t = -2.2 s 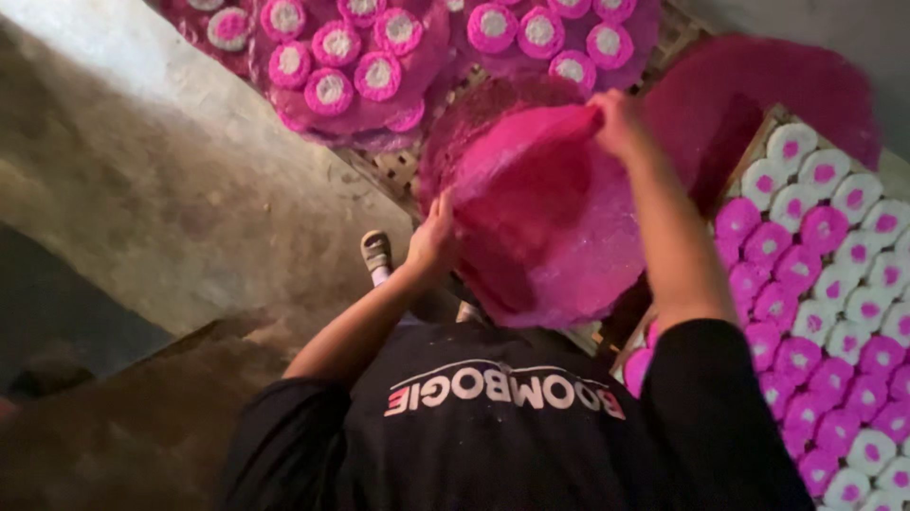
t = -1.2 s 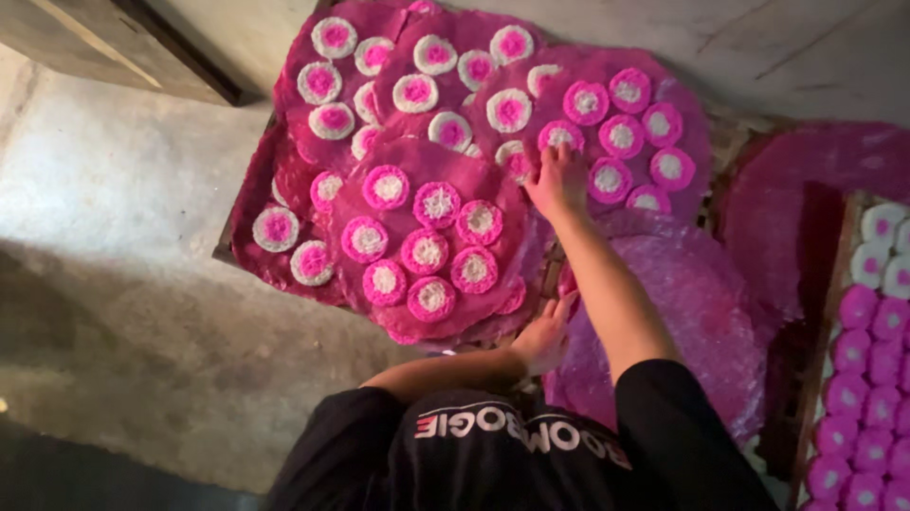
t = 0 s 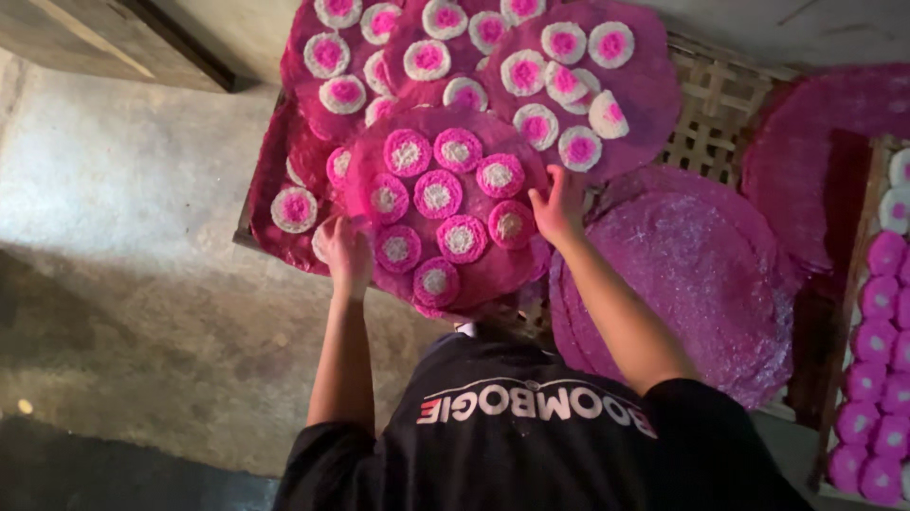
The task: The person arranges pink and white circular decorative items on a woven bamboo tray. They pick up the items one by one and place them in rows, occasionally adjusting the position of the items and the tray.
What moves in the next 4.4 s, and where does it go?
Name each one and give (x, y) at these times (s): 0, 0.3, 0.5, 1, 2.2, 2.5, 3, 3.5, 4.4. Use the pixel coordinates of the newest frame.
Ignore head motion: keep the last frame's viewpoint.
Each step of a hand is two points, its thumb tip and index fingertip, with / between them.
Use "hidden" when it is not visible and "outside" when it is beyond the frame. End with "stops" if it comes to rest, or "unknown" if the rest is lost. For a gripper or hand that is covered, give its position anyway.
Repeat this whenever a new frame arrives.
pink plastic sheet with nine discs: (444, 206) (443, 199) (447, 199) (480, 159) (576, 106) (536, 79) (536, 62) (819, 272) outside
left hand: (355, 232)/(352, 217) (363, 220)/(354, 210) (364, 220)/(356, 208) (393, 159)/(392, 148) (482, 99)/(481, 95) (440, 72)/(438, 59) (453, 30)/(453, 25) (683, 139)/(686, 129) (804, 244)/(813, 226)
right hand: (533, 190)/(551, 168) (533, 190)/(547, 176) (530, 182)/(543, 164) (575, 140)/(579, 130) (657, 110)/(675, 101) (612, 106)/(627, 92) (608, 82)/(605, 79) (861, 301)/(870, 280) outside

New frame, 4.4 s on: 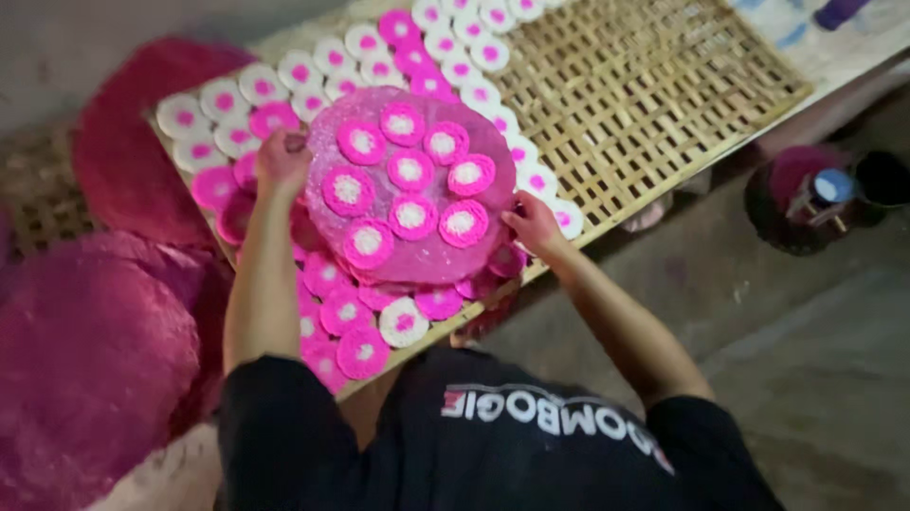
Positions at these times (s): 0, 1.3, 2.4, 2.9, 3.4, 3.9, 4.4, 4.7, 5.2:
pink plastic sheet with nine discs: (409, 185) (327, 187) stops
pink disc with white center: (471, 173) (516, 94) (439, 98) stops
pink disc with white center: (445, 142) (370, 145) (459, 106) (438, 103) (420, 97) stops
pink disc with white center: (402, 124) (402, 124) (402, 124) (337, 150) (477, 154) (468, 155) (448, 155) (446, 152) (442, 148)
pink disc with white center: (411, 170) (411, 170) (411, 170) (411, 170) (411, 170) (411, 170) (345, 165) (461, 173) (468, 201)
pink disc with white center: (464, 223) (464, 223) (464, 223) (464, 223) (464, 223) (464, 223) (464, 223) (464, 223) (359, 261)
left hand: (303, 151)/(296, 134) (367, 162)/(341, 151) (412, 145)/(390, 133) (333, 148)/(320, 144) (468, 159)/(458, 150) (403, 172)/(396, 159) (360, 178)/(349, 178) (395, 224)/(380, 200) (355, 258)/(346, 254)
right hand: (500, 215)/(502, 209) (524, 91)/(526, 80) (485, 128)/(480, 124) (463, 138)/(465, 115) (490, 160)/(482, 150) (482, 153)/(480, 136) (449, 170)/(440, 167) (483, 170)/(474, 166) (483, 206)/(479, 184)

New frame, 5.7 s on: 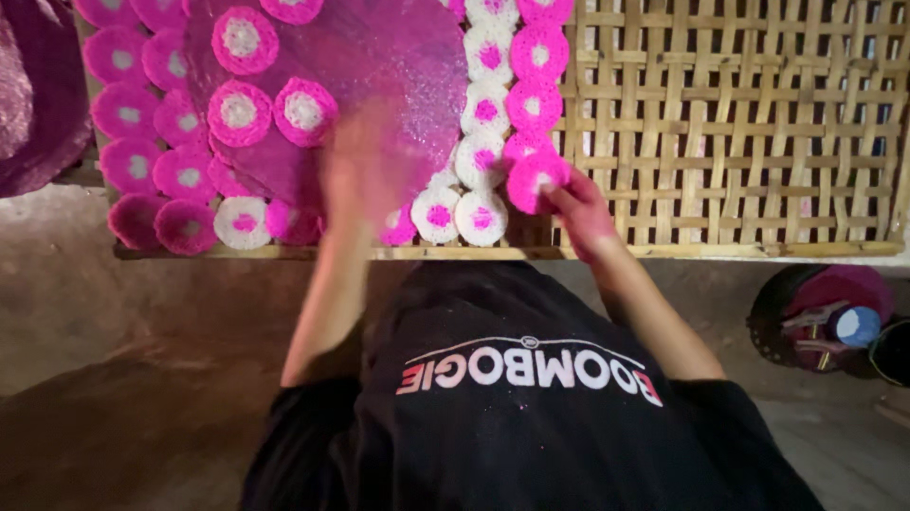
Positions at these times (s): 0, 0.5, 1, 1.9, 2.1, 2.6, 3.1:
pink disc with white center: (537, 182) (529, 195) (538, 200) stops
pink disc with white center: (239, 112) (243, 105) (263, 97) (567, 217) (532, 249) (536, 240) (541, 232)
left hand: (397, 154)/(364, 104) (292, 128)/(274, 108) (252, 103)/(236, 59) (513, 218)/(512, 190) (492, 204)/(492, 183) (495, 207)/(497, 186) (422, 154)/(417, 135)
right hand: (544, 185)/(539, 165) (533, 196)/(543, 167) (614, 173)/(624, 152) (569, 220)/(561, 206) (538, 250)/(539, 225) (555, 221)/(565, 196) (544, 191)/(563, 172)

